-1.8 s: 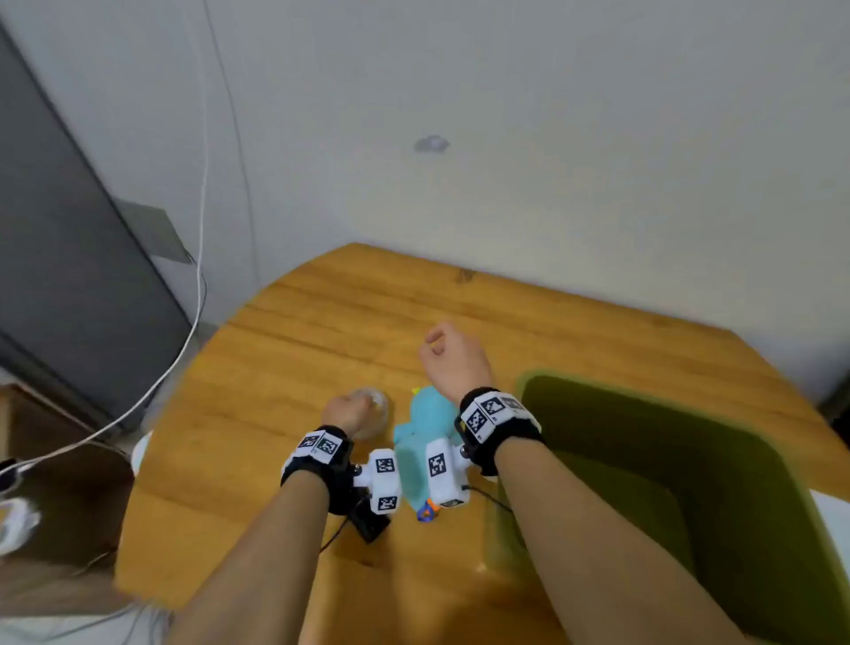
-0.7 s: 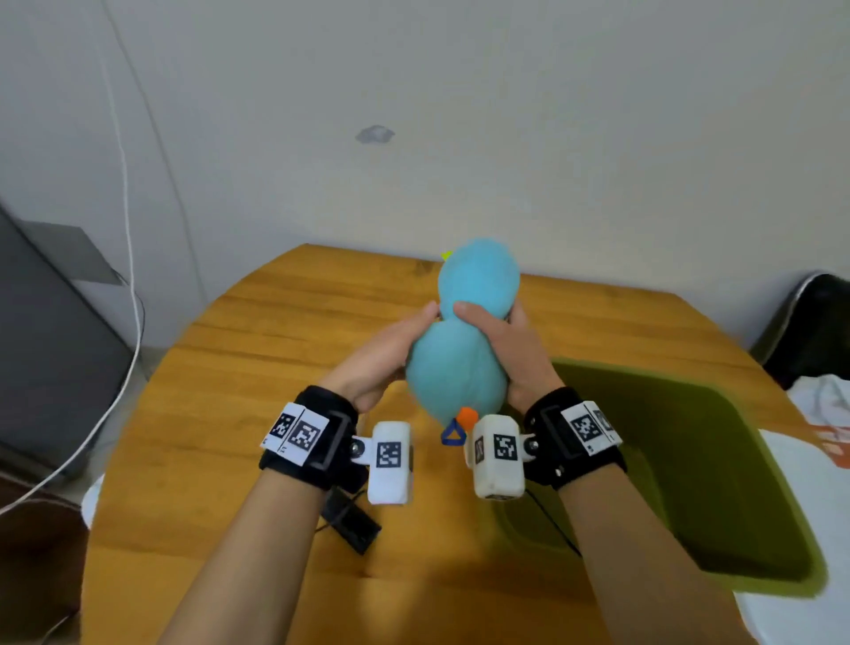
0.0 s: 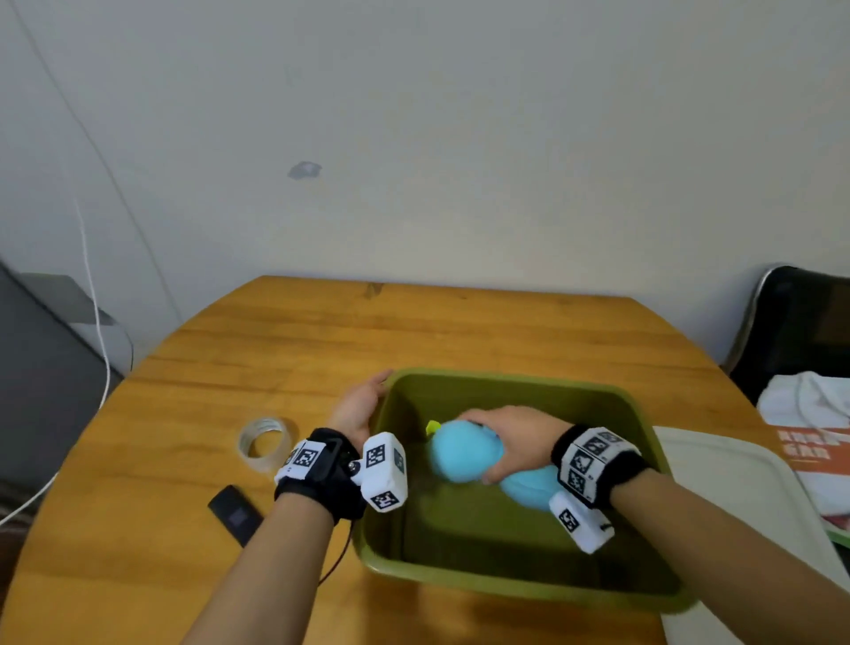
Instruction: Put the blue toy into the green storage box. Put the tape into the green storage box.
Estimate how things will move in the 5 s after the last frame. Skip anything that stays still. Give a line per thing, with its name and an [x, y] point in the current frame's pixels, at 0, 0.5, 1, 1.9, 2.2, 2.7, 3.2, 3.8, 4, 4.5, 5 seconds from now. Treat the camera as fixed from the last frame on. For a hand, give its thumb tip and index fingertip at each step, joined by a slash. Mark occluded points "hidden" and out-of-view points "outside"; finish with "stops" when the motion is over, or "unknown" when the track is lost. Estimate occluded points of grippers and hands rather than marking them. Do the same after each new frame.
blue plush toy: [494, 464] [457, 469] [459, 467] [445, 459] stops
roll of tape: [266, 443] [266, 443] [266, 443] [266, 443] [261, 439] [252, 432] [323, 343] [482, 411] [525, 452] [517, 472] [529, 476]
left hand: [387, 390]/[392, 376] [382, 397]/[388, 381] [382, 396]/[390, 382] [309, 376]/[330, 376] [264, 411]/[284, 419] [279, 419]/[286, 427] [267, 321]/[302, 343] [359, 356]/[365, 357] [378, 369]/[378, 375] [363, 391]/[377, 371] [364, 377]/[374, 370]
right hand: [483, 486]/[458, 427] [459, 468]/[441, 429] [460, 471]/[450, 434] [449, 395]/[450, 401] [435, 394]/[435, 399] [413, 386]/[412, 390] [336, 353]/[371, 307] [470, 443]/[481, 378] [519, 479]/[529, 423] [514, 491]/[530, 449] [508, 462]/[531, 448]

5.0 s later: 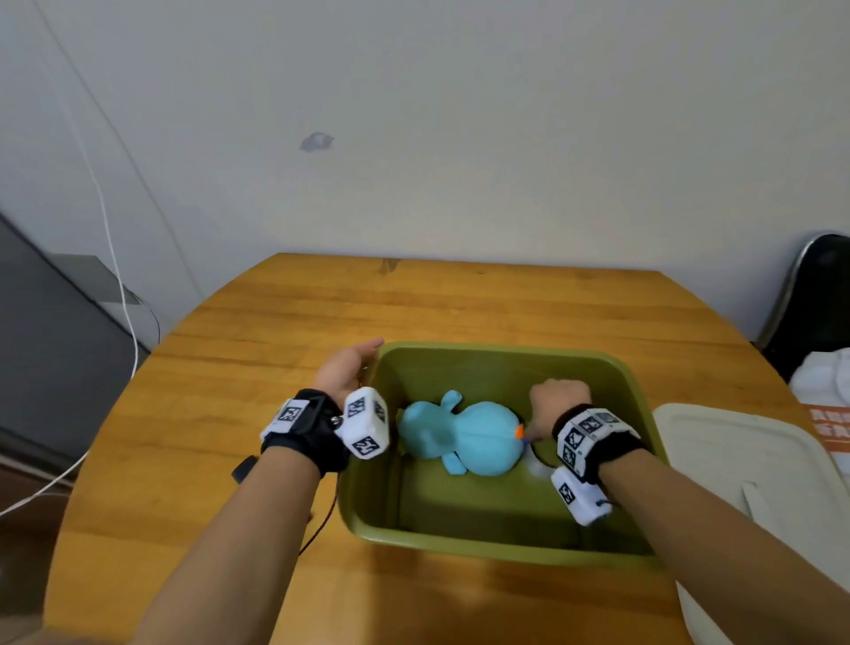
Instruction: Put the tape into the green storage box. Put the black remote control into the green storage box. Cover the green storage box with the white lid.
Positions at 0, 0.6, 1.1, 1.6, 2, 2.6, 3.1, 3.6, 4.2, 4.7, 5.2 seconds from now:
black remote control: [247, 471] [249, 476] [265, 446] [339, 319] [445, 388] [427, 500] [432, 509] [446, 509] stops
white plastic lid: [760, 512] [760, 512] [760, 512] [760, 512] [760, 512] [760, 512] [760, 512] [760, 512] [760, 512] [781, 549] [773, 546]
left hand: [378, 351]/[388, 345] [283, 465]/[263, 490] [280, 433]/[273, 441] [340, 309]/[349, 311] [341, 346]/[352, 346] [375, 362]/[383, 357] [377, 363]/[381, 356] [378, 362]/[385, 350] [638, 358]/[631, 378] [627, 371]/[614, 374] [629, 370]/[620, 375]
right hand: [524, 436]/[547, 423] [389, 315]/[412, 335] [345, 343]/[362, 359] [341, 354]/[341, 303] [456, 413]/[455, 386] [451, 508]/[442, 466] [454, 519]/[457, 489] [480, 375]/[488, 388] [763, 390]/[748, 401] [745, 494]/[756, 495] [747, 501]/[772, 515]

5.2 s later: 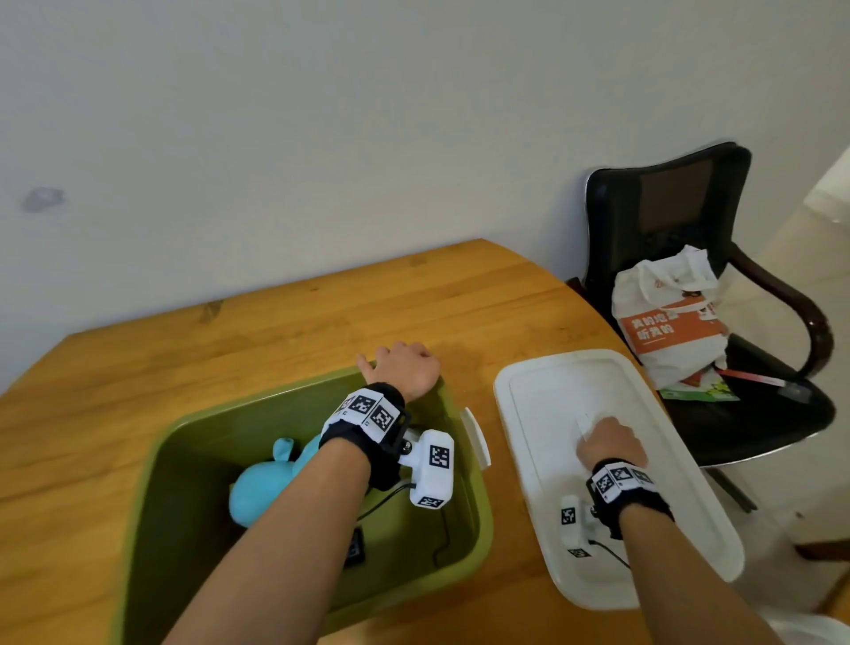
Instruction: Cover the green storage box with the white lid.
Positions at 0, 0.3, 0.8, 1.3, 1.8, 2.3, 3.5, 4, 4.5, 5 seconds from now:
white plastic lid: [611, 464] [622, 436] [481, 366] [307, 463] [308, 484] [310, 490] stops
left hand: [431, 363]/[433, 367] [438, 359]/[439, 363] [265, 278]/[276, 280] [134, 426]/[156, 430] [150, 469]/[163, 467] [147, 486]/[165, 488] [165, 490]/[144, 531] [160, 485]/[168, 522] [158, 486]/[167, 522] [158, 486]/[167, 528]
right hand: [579, 435]/[602, 439] [590, 414]/[611, 416] [473, 362]/[482, 334] [304, 472]/[287, 449] [298, 492]/[279, 473] [306, 492]/[281, 477] [389, 403]/[409, 375] [438, 431]/[463, 429] [434, 434]/[460, 436] [436, 433]/[459, 442]

